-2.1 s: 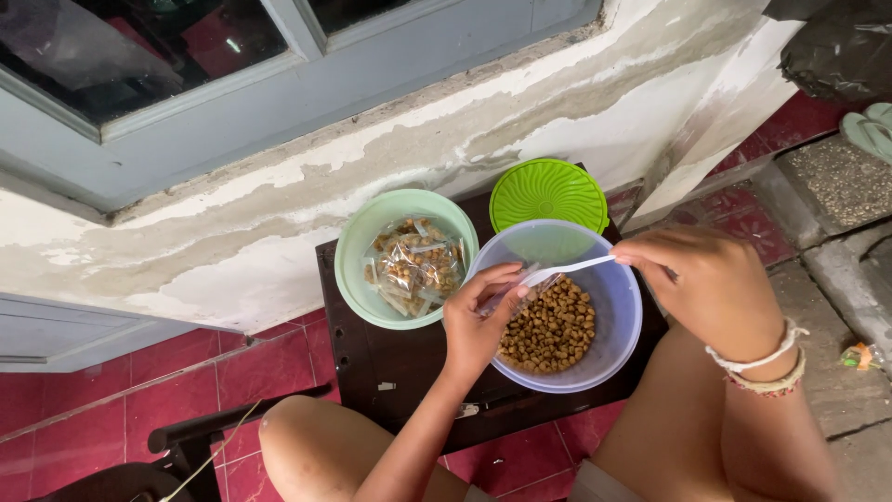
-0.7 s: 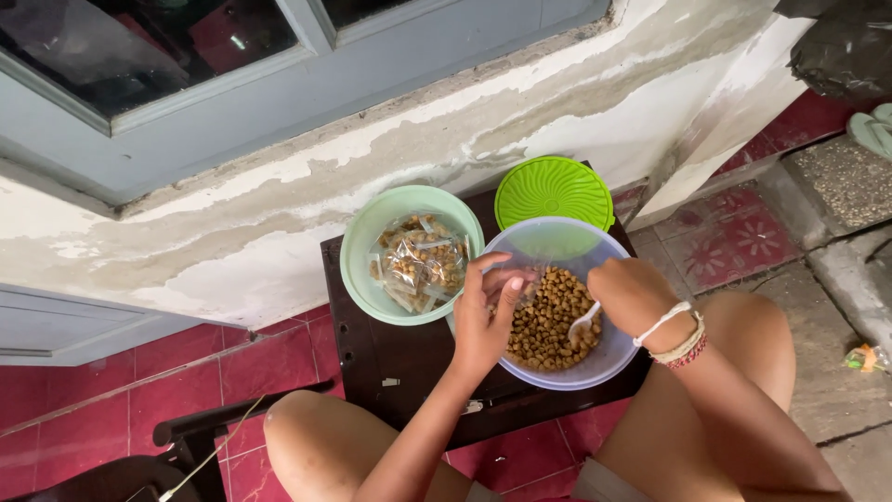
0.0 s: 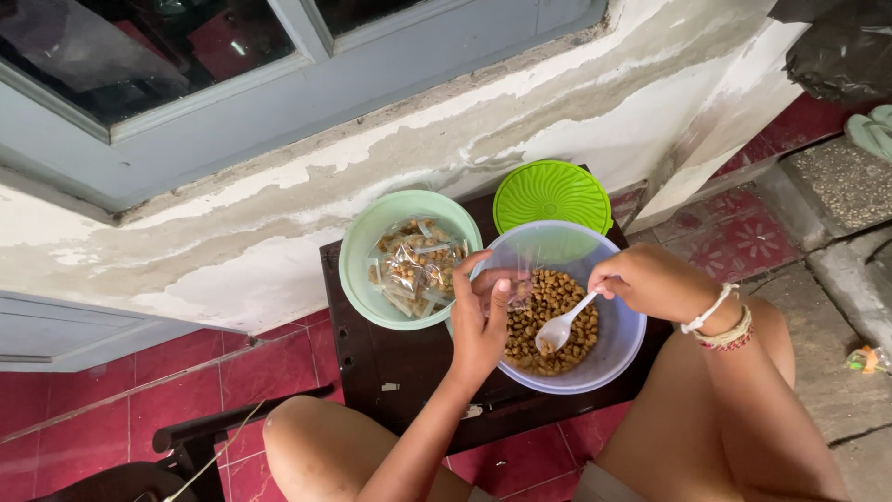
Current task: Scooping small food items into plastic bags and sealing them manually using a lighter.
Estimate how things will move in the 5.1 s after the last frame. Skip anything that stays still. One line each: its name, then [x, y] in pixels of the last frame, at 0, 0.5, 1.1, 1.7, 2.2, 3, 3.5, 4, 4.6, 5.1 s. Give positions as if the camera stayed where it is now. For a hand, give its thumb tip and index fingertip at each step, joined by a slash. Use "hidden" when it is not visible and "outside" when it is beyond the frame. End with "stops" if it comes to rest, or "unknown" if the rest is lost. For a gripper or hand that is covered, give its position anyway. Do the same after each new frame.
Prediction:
white plastic spoon: [569, 318] [575, 261] [582, 234] [576, 237] [587, 251] [576, 303] [593, 330] [577, 343] [565, 294] [566, 327]
left hand: [501, 281]/[492, 253] [533, 293]/[508, 263] [542, 301]/[501, 252] [541, 300]/[495, 247] [538, 295]/[519, 261] [528, 289]/[532, 288] [527, 291]/[530, 285] [533, 298]/[532, 299] [532, 292]/[530, 281] [543, 295]/[527, 273]
right hand: [602, 284]/[607, 296] [630, 239]/[611, 245] [654, 228]/[643, 223] [645, 228]/[632, 224] [662, 241]/[634, 238] [605, 288]/[613, 303] [624, 309]/[626, 321] [608, 305]/[617, 323] [589, 280]/[595, 290] [590, 306]/[595, 314]

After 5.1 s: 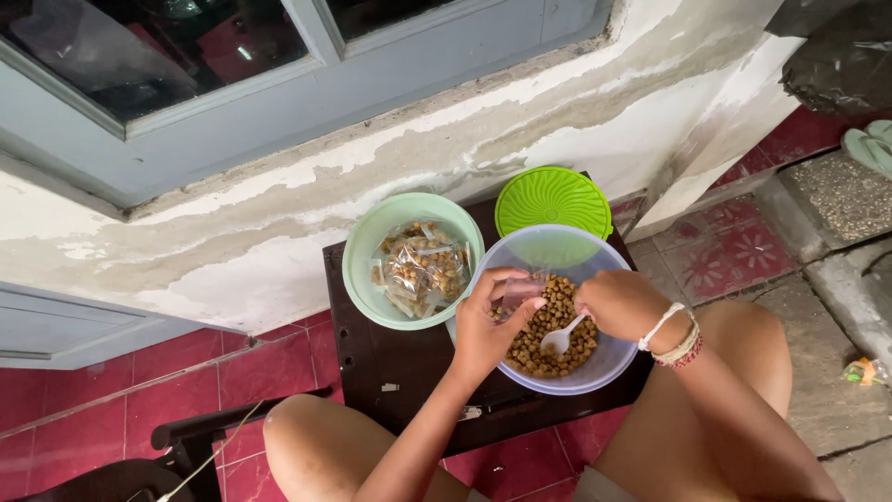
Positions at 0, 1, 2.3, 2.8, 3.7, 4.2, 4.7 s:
white plastic spoon: [566, 332] [534, 321] [538, 294] [545, 268] [574, 227] [564, 232] [562, 234]
left hand: [543, 298]/[529, 277] [541, 294]/[527, 270] [543, 293]/[527, 266] [531, 289]/[512, 266] [536, 298]/[505, 254] [531, 295]/[509, 254] [497, 283]/[510, 256]
right hand: [589, 311]/[594, 319] [561, 289]/[563, 301] [555, 278]/[546, 282] [593, 246]/[581, 251] [653, 218]/[633, 220] [642, 223]/[618, 221] [636, 228]/[613, 226]

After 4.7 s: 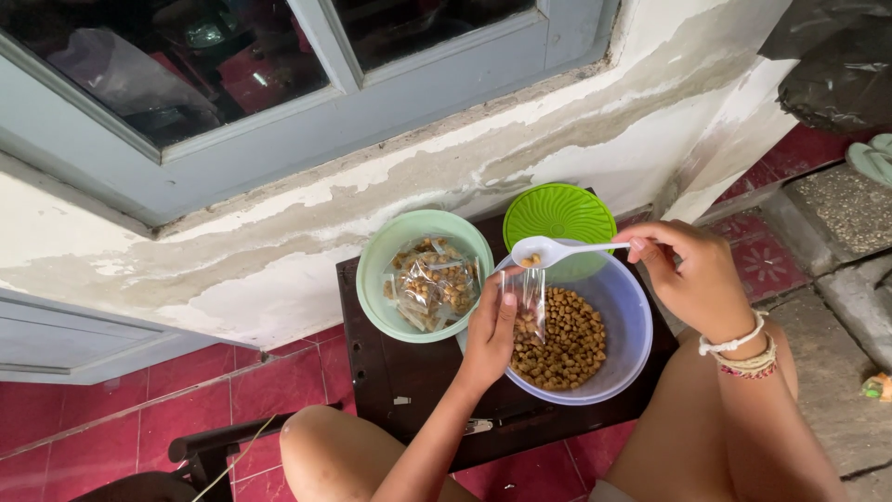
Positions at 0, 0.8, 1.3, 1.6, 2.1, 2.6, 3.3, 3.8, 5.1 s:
white plastic spoon: [570, 250] [567, 252] [565, 255] [564, 257] [585, 245] [551, 321] [529, 353] [542, 317] [536, 320]
left hand: [509, 296]/[521, 271] [515, 300]/[522, 275] [518, 300]/[522, 280] [517, 299]/[523, 283] [532, 304]/[526, 274] [543, 310]/[530, 273] [542, 308]/[528, 273] [520, 299]/[505, 265] [513, 296]/[505, 266]
right hand: [642, 243]/[619, 241] [635, 244]/[616, 243] [635, 246]/[616, 245] [634, 247]/[615, 245] [651, 240]/[632, 236] [563, 305]/[565, 310] [541, 342]/[542, 341] [581, 287]/[571, 293] [564, 300]/[556, 307]

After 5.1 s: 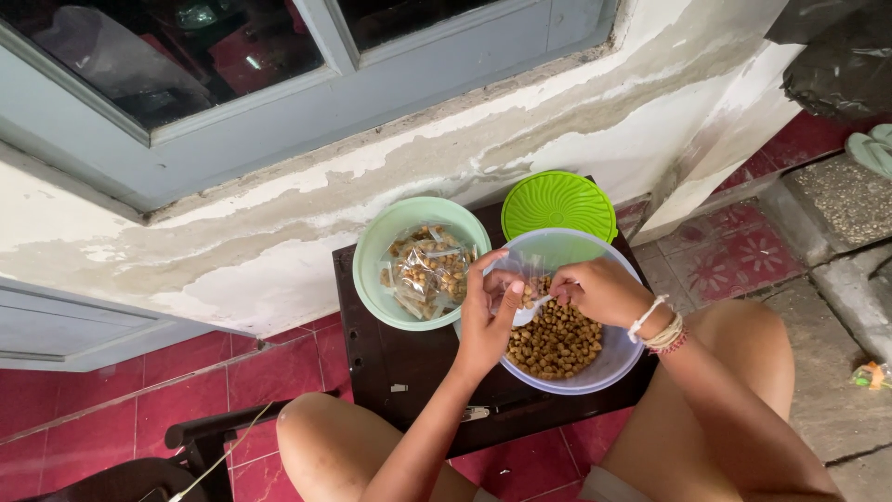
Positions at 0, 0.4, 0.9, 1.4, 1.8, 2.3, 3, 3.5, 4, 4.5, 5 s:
white plastic spoon: [534, 307] [528, 319] [533, 313] [545, 305] [572, 249] [572, 235] [566, 244] [562, 316] [580, 325] stops
small clear plastic bag: [519, 286] [520, 286] [517, 286] [516, 287] [522, 290] [522, 288] [521, 287] [526, 289] [551, 291] [552, 293] [561, 298]
left hand: [512, 283]/[504, 252] [514, 282]/[506, 251] [512, 282]/[505, 252] [518, 285]/[506, 252] [530, 292]/[508, 256] [527, 289]/[505, 253] [524, 288]/[503, 254] [522, 280]/[521, 274] [552, 291]/[539, 274] [552, 290]/[543, 269] [560, 295]/[544, 262]
right hand: [563, 287]/[554, 294] [543, 306]/[541, 313] [559, 291]/[549, 299] [582, 279]/[574, 288] [627, 235]/[613, 238] [646, 232]/[628, 233] [646, 245]/[628, 248] [591, 313]/[587, 311] [558, 295]/[555, 291] [562, 291]/[560, 283] [572, 283]/[570, 277]

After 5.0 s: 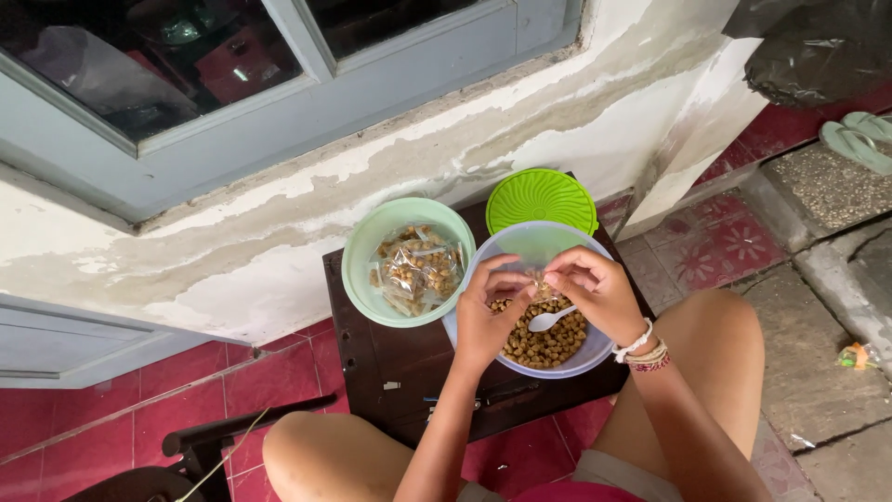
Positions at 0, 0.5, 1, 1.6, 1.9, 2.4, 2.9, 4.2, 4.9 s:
left hand: [536, 288]/[520, 256] [531, 285]/[526, 261] [521, 278]/[525, 269] [517, 287]/[528, 277] [530, 291]/[528, 276] [522, 282]/[526, 264] [518, 280]/[523, 261] [519, 285]/[509, 252] [550, 274]/[529, 265]
right hand: [548, 275]/[546, 270] [550, 273]/[546, 270] [552, 279]/[544, 267] [554, 281]/[539, 271] [549, 282]/[534, 271] [554, 269]/[547, 270] [548, 275]/[544, 262] [564, 282]/[560, 266] [543, 419]/[535, 414]

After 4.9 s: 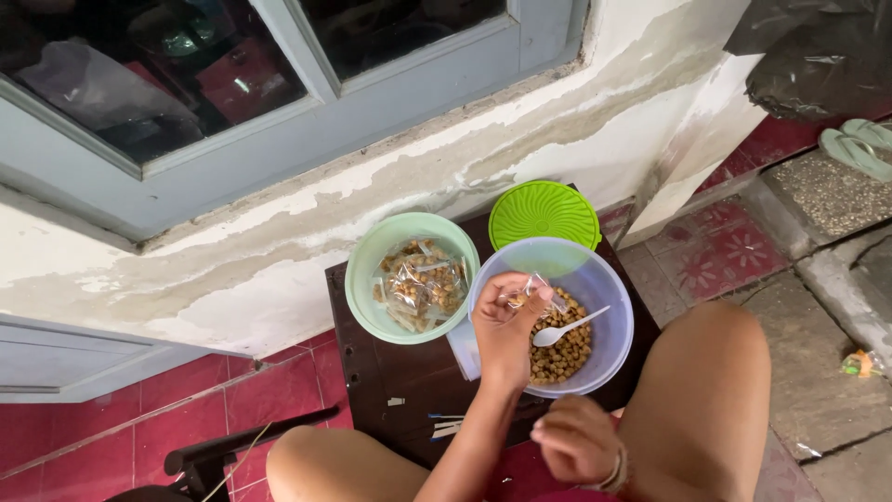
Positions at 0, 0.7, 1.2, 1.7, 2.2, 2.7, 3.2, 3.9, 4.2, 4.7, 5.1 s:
small clear plastic bag: [532, 294] [527, 297] [536, 301] [543, 302] [541, 298] [543, 301] [561, 289] [561, 282] [568, 283] [503, 267] [414, 279]
small blue and silver stapler: [447, 423] [449, 417] [590, 373] [611, 295] [581, 300] [581, 301] [594, 289] [576, 313] [578, 317] [654, 274] hidden
left hand: [550, 292]/[528, 283] [550, 302]/[534, 284] [560, 313]/[552, 293] [569, 321]/[547, 279] [563, 310]/[539, 274] [570, 311]/[536, 265] [559, 306]/[541, 283] [556, 302]/[541, 284] [553, 303]/[549, 286] [491, 291]/[483, 270] [414, 290]/[404, 273]
right hand: [544, 439]/[535, 433] [453, 448]/[445, 442] [621, 394]/[559, 366] [567, 299]/[592, 288] [592, 302]/[575, 297] [573, 304]/[572, 307] [595, 284]/[593, 290] [573, 293]/[552, 298] [573, 291]/[570, 309] [670, 256]/[649, 258] [609, 310]/[625, 306]

